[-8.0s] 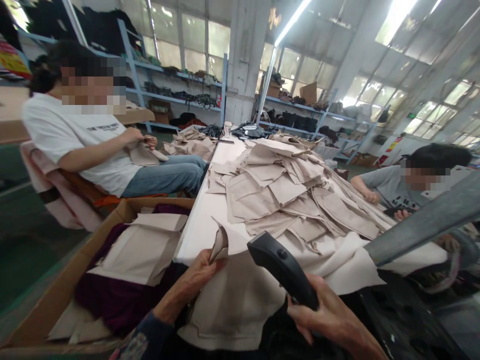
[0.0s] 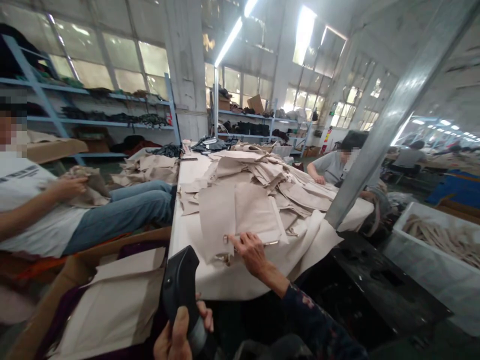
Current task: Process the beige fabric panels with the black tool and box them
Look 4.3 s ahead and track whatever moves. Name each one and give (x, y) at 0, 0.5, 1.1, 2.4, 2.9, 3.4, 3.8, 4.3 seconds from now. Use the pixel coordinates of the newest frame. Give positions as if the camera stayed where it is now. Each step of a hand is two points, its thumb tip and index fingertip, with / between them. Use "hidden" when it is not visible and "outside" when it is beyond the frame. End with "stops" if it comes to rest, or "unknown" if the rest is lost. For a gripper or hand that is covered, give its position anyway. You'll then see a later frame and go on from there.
black trimming tool with hose: (182, 298) (206, 287) (238, 254) (220, 263) (238, 260) (230, 254) (237, 254) (231, 250)
beige fabric panel with clasp: (240, 218) (246, 229) (253, 226) (248, 227) (248, 227) (251, 226) stops
left hand: (188, 304)/(196, 300) (213, 287)/(216, 293) (243, 251)/(245, 267) (224, 258)/(229, 275) (241, 255)/(247, 274) (236, 249)/(239, 266) (240, 247)/(244, 265) (235, 243)/(238, 261)
right hand: (239, 243)/(229, 236) (247, 260)/(240, 252) (249, 259)/(245, 250) (236, 250)/(239, 252) (248, 251)/(242, 242) stops

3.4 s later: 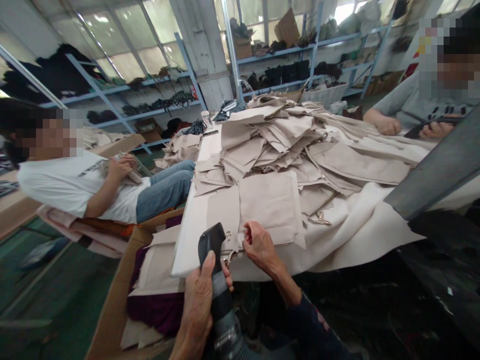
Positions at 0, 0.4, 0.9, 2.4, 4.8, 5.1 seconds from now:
black trimming tool with hose: (212, 256) (224, 255) (212, 253) (286, 254) (165, 285) (181, 292)
beige fabric panel with clasp: (257, 212) (257, 212) (259, 211) (252, 216) hidden (251, 287)
left hand: (218, 251)/(227, 270) (228, 247)/(235, 268) (217, 244)/(223, 265) (294, 253)/(298, 281) (167, 295)/(190, 308) (178, 308)/(202, 329)
right hand: (250, 241)/(243, 232) (250, 241)/(243, 233) (250, 241)/(242, 234) (295, 239)/(290, 243) unknown

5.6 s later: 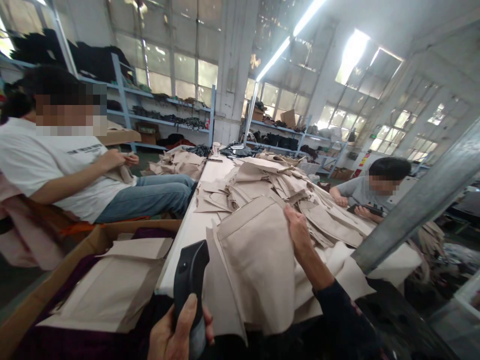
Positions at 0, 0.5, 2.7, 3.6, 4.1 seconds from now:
black trimming tool with hose: (191, 288) (202, 286) (216, 242) (198, 247) (214, 245)
beige fabric panel with clasp: (253, 265) (241, 281) (208, 270) (195, 269) (187, 266)
left hand: (197, 293)/(207, 314) (210, 286)/(214, 318) (222, 235)/(224, 252) (201, 234)/(205, 250) (220, 238)/(221, 254)
right hand: (284, 205)/(282, 222) (279, 246)/(280, 267) (241, 261)/(238, 263) (242, 271)/(234, 289) (243, 273)/(234, 291)

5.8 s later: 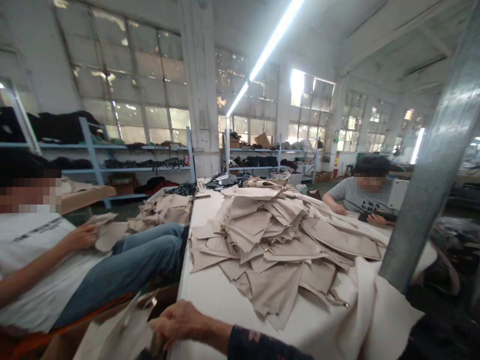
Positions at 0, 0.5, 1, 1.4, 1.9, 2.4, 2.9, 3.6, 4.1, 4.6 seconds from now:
black trimming tool with hose: hidden hidden outside (244, 354) (240, 335) (237, 329) (232, 323) (241, 356) outside (226, 346)
beige fabric panel with clasp: (120, 332) outside outside outside outside outside outside outside outside hidden
beige fabric panel with clasp: (255, 194) (257, 195) (226, 269) (227, 268) (229, 265) (226, 265) (230, 266) (224, 271) (224, 271) (218, 279)
right hand: (150, 312)/(164, 318) (263, 201)/(264, 197) (254, 303)/(249, 311) (253, 294)/(251, 301) (249, 302)/(245, 294) (247, 301)/(244, 290) (268, 284)/(267, 280) (268, 271)/(266, 277) (267, 275)/(265, 281) (270, 273)/(275, 282)

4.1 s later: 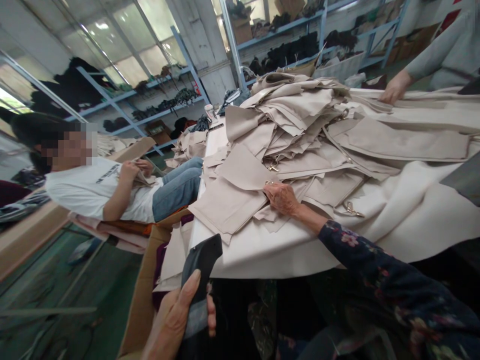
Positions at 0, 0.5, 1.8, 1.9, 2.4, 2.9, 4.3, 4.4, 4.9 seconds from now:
black trimming tool with hose: (200, 272) (195, 248) (245, 230) (243, 226) (214, 235) (225, 234) (252, 226) stops
beige fabric panel with clasp: (231, 190) (224, 197) (204, 234) (205, 230) (206, 230) (209, 235) stops
left hand: (206, 269)/(213, 300) (202, 244)/(208, 266) (248, 224)/(254, 250) (247, 219)/(254, 243) (218, 228)/(228, 249) (227, 227)/(239, 252) (257, 213)/(263, 242) (253, 208)/(260, 236) (255, 208)/(261, 237)
right hand: (267, 191)/(266, 196) (267, 189)/(273, 197) (258, 200)/(268, 207) (258, 199)/(266, 207) (251, 216)/(253, 216) (265, 216)/(265, 214) (266, 208)/(264, 208) stops

